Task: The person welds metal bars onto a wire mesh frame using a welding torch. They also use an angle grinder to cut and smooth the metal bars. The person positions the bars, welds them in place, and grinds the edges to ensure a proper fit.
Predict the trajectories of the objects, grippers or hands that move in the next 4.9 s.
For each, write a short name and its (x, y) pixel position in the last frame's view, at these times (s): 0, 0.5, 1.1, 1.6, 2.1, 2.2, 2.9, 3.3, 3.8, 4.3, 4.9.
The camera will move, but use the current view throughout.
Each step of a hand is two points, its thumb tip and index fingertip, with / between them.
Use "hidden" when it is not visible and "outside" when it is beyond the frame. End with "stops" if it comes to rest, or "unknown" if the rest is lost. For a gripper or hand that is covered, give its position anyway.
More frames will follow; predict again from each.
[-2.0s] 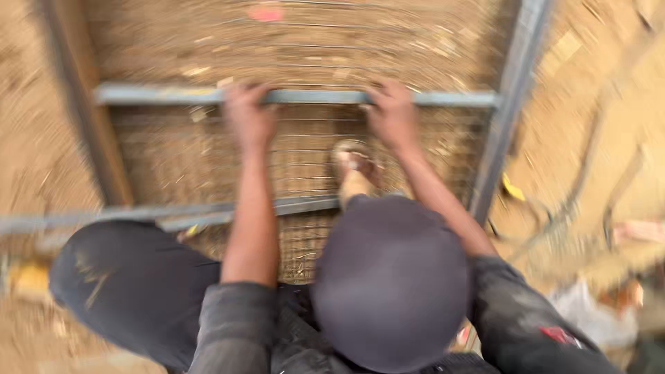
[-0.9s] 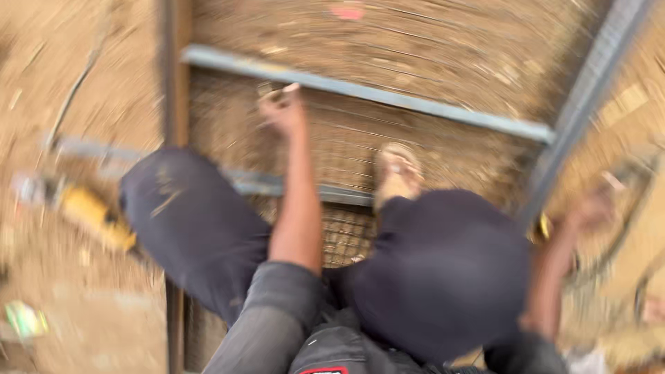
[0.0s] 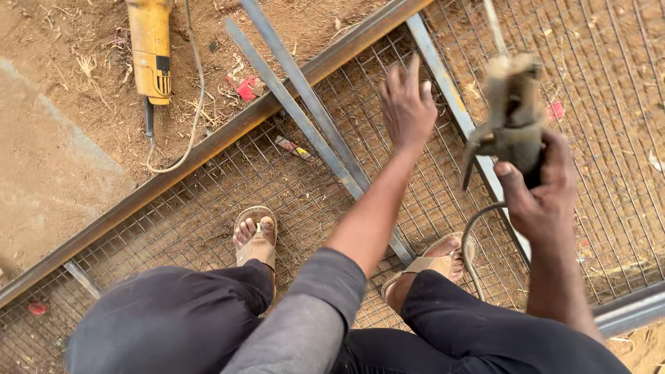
welding electrode holder: (514, 125) (557, 117) (546, 56) (547, 37) (510, 30) (510, 29) (499, 41) (500, 43) (632, 108) outside outside
flat steel crossbar with yellow mark: (476, 145) (476, 145) (501, 140) (502, 145) (497, 145) (497, 145) (494, 151) (494, 154) (511, 161) (534, 184) (654, 300)
left hand: (426, 84)/(415, 62) (427, 55)/(405, 18) (439, 88)/(427, 85) (445, 93)/(439, 98) (441, 92)/(436, 96) (441, 92)/(436, 96) (440, 94)/(435, 93) (441, 95)/(434, 96) (445, 94)/(440, 97) (431, 88)/(424, 84) (531, 270)/(556, 259)
right hand: (498, 163)/(530, 136) (498, 187)/(538, 148) (464, 137)/(512, 109) (456, 129)/(498, 91) (442, 119)/(482, 78) (440, 119)/(481, 78) (437, 122)/(478, 87) (437, 123)/(482, 84) (516, 175)/(585, 135) unknown

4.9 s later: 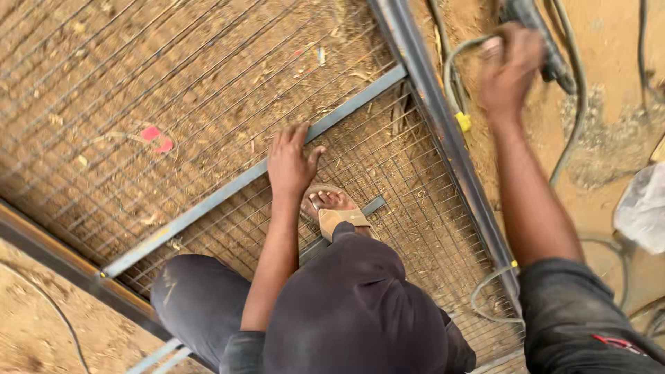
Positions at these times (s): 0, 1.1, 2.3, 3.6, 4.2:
welding electrode holder: (533, 36) (609, 34) (609, 34) (609, 34) (531, 31)
flat steel crossbar with yellow mark: (260, 169) (279, 160) (273, 162) (265, 168) (264, 170)
left hand: (317, 149)/(301, 125) (317, 139)/(311, 126) stops
right hand: (493, 50)/(500, 35) (430, 128)/(448, 110) (352, 112)/(343, 103) (385, 116)/(412, 70) (513, 24)/(534, 17)

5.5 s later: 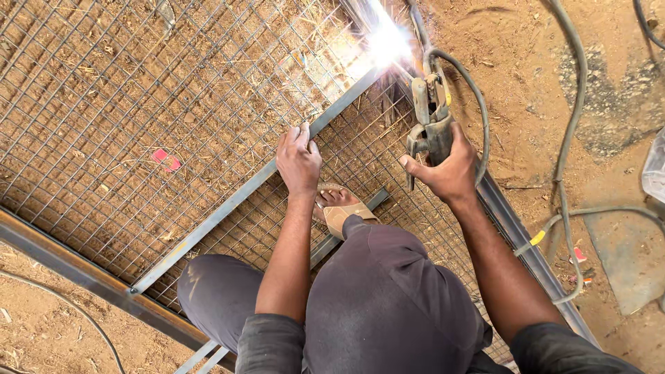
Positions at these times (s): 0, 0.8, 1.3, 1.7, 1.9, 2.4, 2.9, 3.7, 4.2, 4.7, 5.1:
welding electrode holder: (432, 123) (437, 122) (437, 120) (437, 119) (437, 121) (438, 121) (438, 121) (436, 121) (433, 122) (460, 133) (331, 192)
flat steel crossbar with yellow mark: (262, 177) (261, 176) (261, 176) (261, 176) (261, 177) (261, 176) (260, 176) (258, 177) (257, 176) (243, 175) (243, 175)
left hand: (311, 141)/(304, 124) (312, 142)/(305, 123) (312, 142)/(306, 123) (312, 142)/(306, 123) (312, 142)/(306, 124) (312, 141)/(305, 122) (312, 142)/(306, 123) (311, 143)/(305, 124) (312, 141)/(305, 125) (310, 140)/(305, 123) (302, 157)/(286, 133)
right hand: (405, 159)/(433, 126) (407, 158)/(434, 129) (407, 155)/(435, 127) (410, 157)/(436, 127) (410, 157)/(436, 126) (411, 155)/(436, 127) (410, 156)/(435, 129) (409, 157)/(443, 119) (407, 159)/(438, 123) (423, 159)/(449, 122) (350, 203)/(366, 141)

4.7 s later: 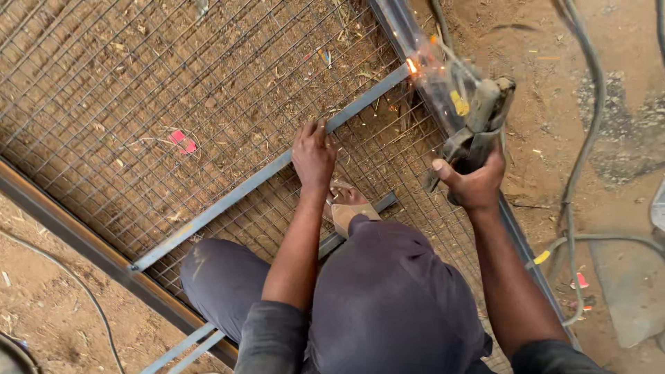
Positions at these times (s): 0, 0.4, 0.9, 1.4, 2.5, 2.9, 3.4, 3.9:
welding electrode holder: (478, 133) (390, 137) (150, 297) (147, 278) (152, 273) (150, 275) (149, 274) (155, 266)
left hand: (323, 134)/(320, 117) (314, 149)/(301, 124) (233, 246)/(206, 268) (233, 246)/(216, 266) (241, 241)/(219, 263) stops
right hand: (435, 159)/(464, 126) (362, 193)/(384, 134) (188, 317)/(152, 289) (180, 295)/(154, 270) (187, 289)/(162, 265) (180, 294)/(160, 271) (180, 292)/(156, 270) (184, 284)/(154, 255)

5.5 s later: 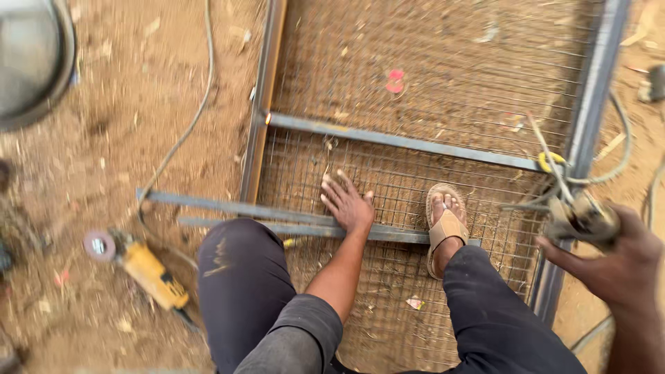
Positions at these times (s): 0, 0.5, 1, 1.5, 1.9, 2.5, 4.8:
welding electrode holder: (582, 220) (624, 269) (655, 303) (601, 290) (586, 279) (575, 269) hidden
loose flat steel bar: (327, 232) (327, 232) (327, 232) (327, 232) (327, 232) (319, 224) (378, 212)
left hand: (370, 191)/(336, 172) (372, 205)/(336, 171) (371, 209)/(335, 169) (367, 208)/(333, 169) (367, 209)/(333, 168) (367, 214)/(350, 190) (380, 227)/(369, 221)

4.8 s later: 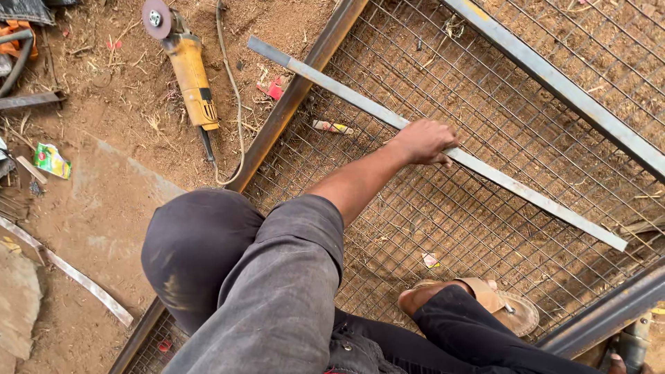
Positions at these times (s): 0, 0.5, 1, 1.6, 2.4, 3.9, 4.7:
welding electrode holder: hidden (634, 351) (627, 362) (627, 362) (627, 362) (627, 362) hidden
loose flat steel bar: (400, 124) (400, 124) (388, 130) (380, 114) (408, 129) (432, 90) (432, 90)
loose flat steel bar: (452, 153) (432, 130) (432, 130) (432, 130) (432, 130) (402, 136) (331, 56)
yellow angle grinder: (187, 68) (187, 68) (187, 68) (179, 53) (187, 65) (183, 63) (180, 64)

